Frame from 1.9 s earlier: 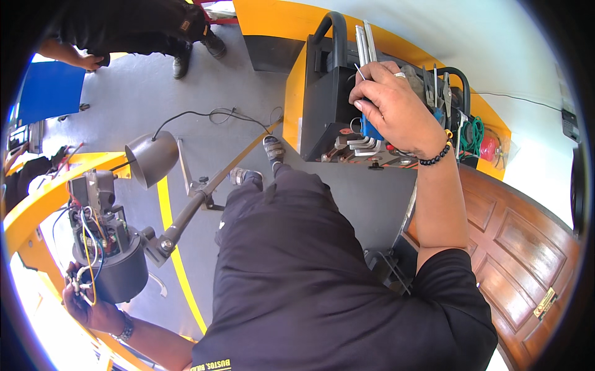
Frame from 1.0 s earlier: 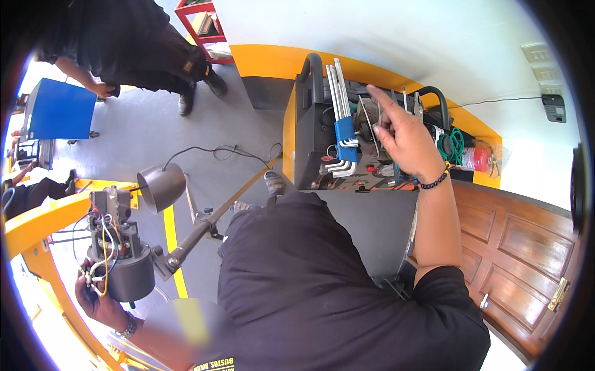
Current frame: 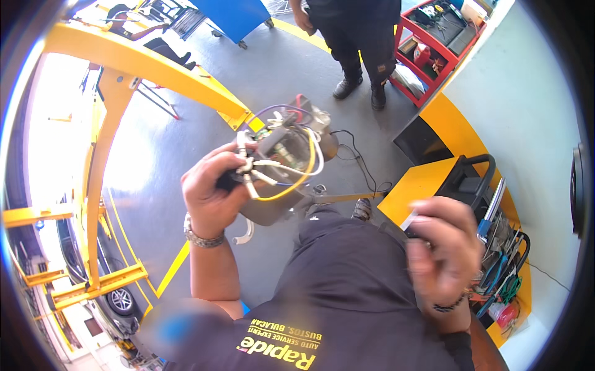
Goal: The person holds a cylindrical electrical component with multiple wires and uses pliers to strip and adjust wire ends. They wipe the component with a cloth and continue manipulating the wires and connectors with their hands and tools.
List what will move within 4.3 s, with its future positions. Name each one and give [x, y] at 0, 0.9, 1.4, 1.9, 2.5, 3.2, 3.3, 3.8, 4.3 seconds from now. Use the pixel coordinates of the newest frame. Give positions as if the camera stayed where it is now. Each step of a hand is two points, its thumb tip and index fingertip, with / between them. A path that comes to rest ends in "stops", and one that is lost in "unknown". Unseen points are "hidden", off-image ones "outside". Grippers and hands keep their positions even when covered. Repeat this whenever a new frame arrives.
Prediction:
black rotary switch with colored wires: [240, 173] [259, 188] stops
left hand: [258, 180]/[240, 158] [275, 203]/[256, 171] [281, 203]/[246, 167] [277, 197]/[254, 173] [280, 206]/[247, 160] [278, 202]/[252, 168] [278, 201]/[252, 168] [279, 201]/[248, 167] [283, 204]/[248, 164]
right hand: [418, 237]/[425, 219] [268, 194]/[259, 173] [267, 203]/[262, 178] [270, 204]/[264, 179] [268, 204]/[265, 180] [269, 202]/[264, 177] [268, 201]/[266, 177] [267, 202]/[268, 179] [273, 200]/[263, 177]

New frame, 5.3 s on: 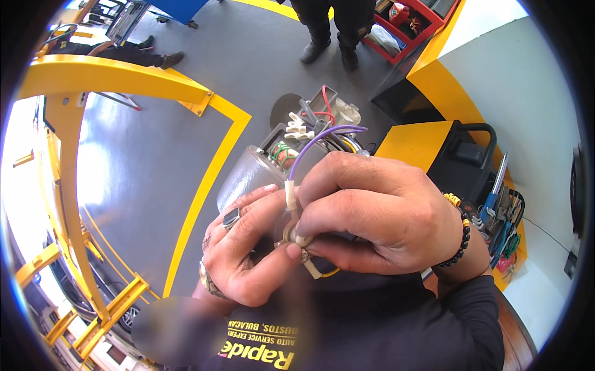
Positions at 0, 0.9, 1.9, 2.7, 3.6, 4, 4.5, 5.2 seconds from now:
black rotary switch with colored wires: [294, 232] [298, 234] [292, 233] [302, 223] [327, 221] [327, 220] [301, 203] [312, 201]
white plastic rotor with coil spring: [299, 236] [300, 234] [297, 232] hidden hidden hidden [317, 195] [333, 192]
left hand: [299, 239]/[299, 241] [296, 238]/[299, 236] [304, 231]/[295, 238] [306, 234]/[299, 223] [314, 233]/[311, 210] [320, 230]/[311, 209] [309, 215]/[275, 178] [312, 209]/[289, 181]
right hand: [316, 249]/[305, 232] [333, 229]/[323, 212] [323, 228]/[310, 219] [325, 239]/[312, 226] [343, 217]/[317, 210] [335, 219]/[319, 202] [336, 206]/[309, 181] [337, 199]/[325, 174]

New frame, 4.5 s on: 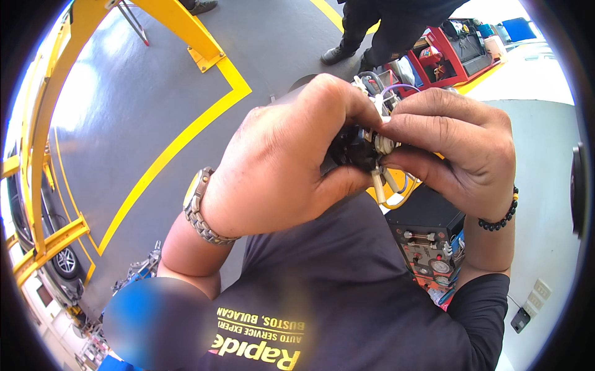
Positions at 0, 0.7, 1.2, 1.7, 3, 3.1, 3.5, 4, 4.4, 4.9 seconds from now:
black rotary switch with colored wires: [363, 147] [370, 150] [369, 152] [370, 152] [346, 163] [349, 160] [345, 156] [350, 167] [343, 178] [349, 166]
white plastic rotor with coil spring: [384, 142] [396, 146] [393, 149] [395, 150] [481, 174] [496, 179] [511, 185] [487, 200] [463, 221] [462, 226]
left hand: [351, 168]/[361, 108] [353, 165]/[367, 118] [348, 166]/[372, 123] [345, 166]/[374, 123] [351, 189]/[345, 135] [350, 187]/[343, 133] [347, 187]/[338, 129] [352, 189]/[339, 149] [352, 196]/[326, 159] [366, 211]/[342, 142]
right hand: [391, 162]/[390, 123] [393, 156]/[398, 126] [389, 162]/[392, 129] [388, 165]/[396, 128] [482, 195]/[474, 154] [500, 197]/[489, 158] [513, 198]/[510, 167] [489, 219]/[484, 182] [467, 242]/[462, 208] [460, 241]/[456, 210]

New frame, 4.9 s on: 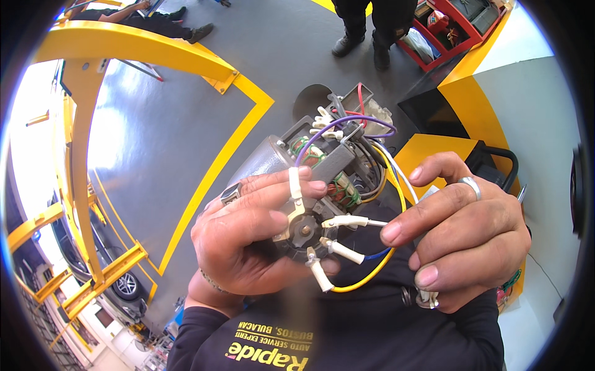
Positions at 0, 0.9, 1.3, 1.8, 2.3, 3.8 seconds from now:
black rotary switch with colored wires: [305, 231] [332, 231] [327, 230] [313, 240] [321, 243] [249, 204]
white plastic rotor with coil spring: [427, 298] [455, 322] [467, 332] [490, 265] [483, 253] [497, 272]
left hand: [339, 263]/[280, 220] [341, 250]/[300, 221] [341, 261]/[303, 214] [340, 262]/[288, 237] [329, 252]/[288, 244] [276, 215]/[244, 190]
right hand: [422, 311]/[419, 280] [381, 295]/[389, 297] [473, 341]/[476, 310] [481, 298]/[484, 261] [479, 295]/[484, 248] [505, 281]/[493, 261]

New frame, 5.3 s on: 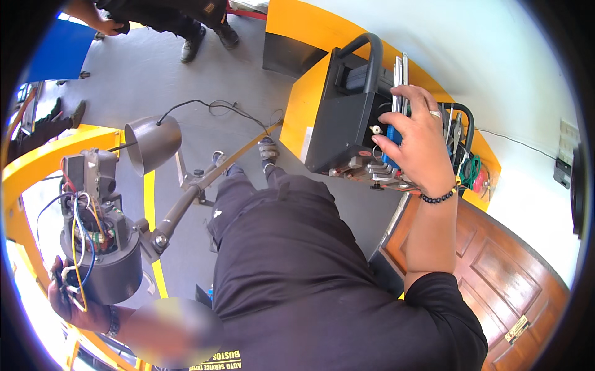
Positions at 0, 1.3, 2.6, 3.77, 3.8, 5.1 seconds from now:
black rotary switch with colored wires: [63, 283] [90, 281] [95, 289] [92, 284] [92, 282] [87, 271]
left hand: [69, 290]/[52, 279] [113, 280]/[63, 260] [107, 278]/[68, 270] [119, 289]/[70, 274] [119, 288]/[70, 272] [109, 269]/[69, 256]
right hand: [382, 138]/[387, 123] [98, 282]/[75, 278] [107, 285]/[82, 279] [103, 290]/[81, 276] [103, 289]/[83, 275] [89, 277]/[74, 271]

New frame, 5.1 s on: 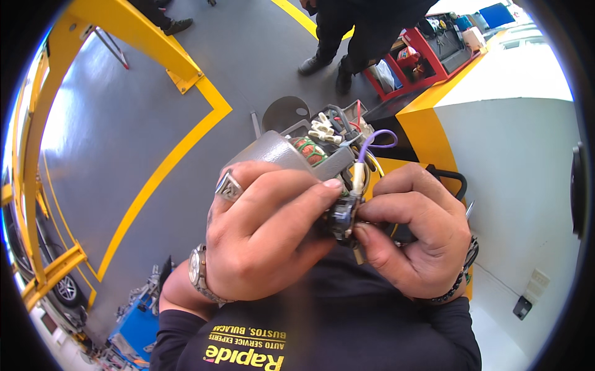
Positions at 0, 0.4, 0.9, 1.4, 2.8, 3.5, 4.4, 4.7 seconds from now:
black rotary switch with colored wires: [344, 218] [322, 217] [311, 230] [314, 231] [328, 211] [314, 227] [326, 216] [323, 222]
left hand: [320, 225]/[331, 185] [295, 224]/[308, 182] [304, 218]/[302, 189] [301, 223]/[300, 190] [301, 214]/[306, 179] [302, 218]/[299, 180] [325, 215]/[307, 183] [320, 214]/[311, 194]
right hand: [360, 227]/[364, 213] [342, 248]/[350, 204] [306, 249]/[338, 197] [307, 243]/[340, 199] [309, 233]/[351, 189] [279, 250]/[345, 197] [352, 233]/[355, 205] [347, 237]/[346, 217]

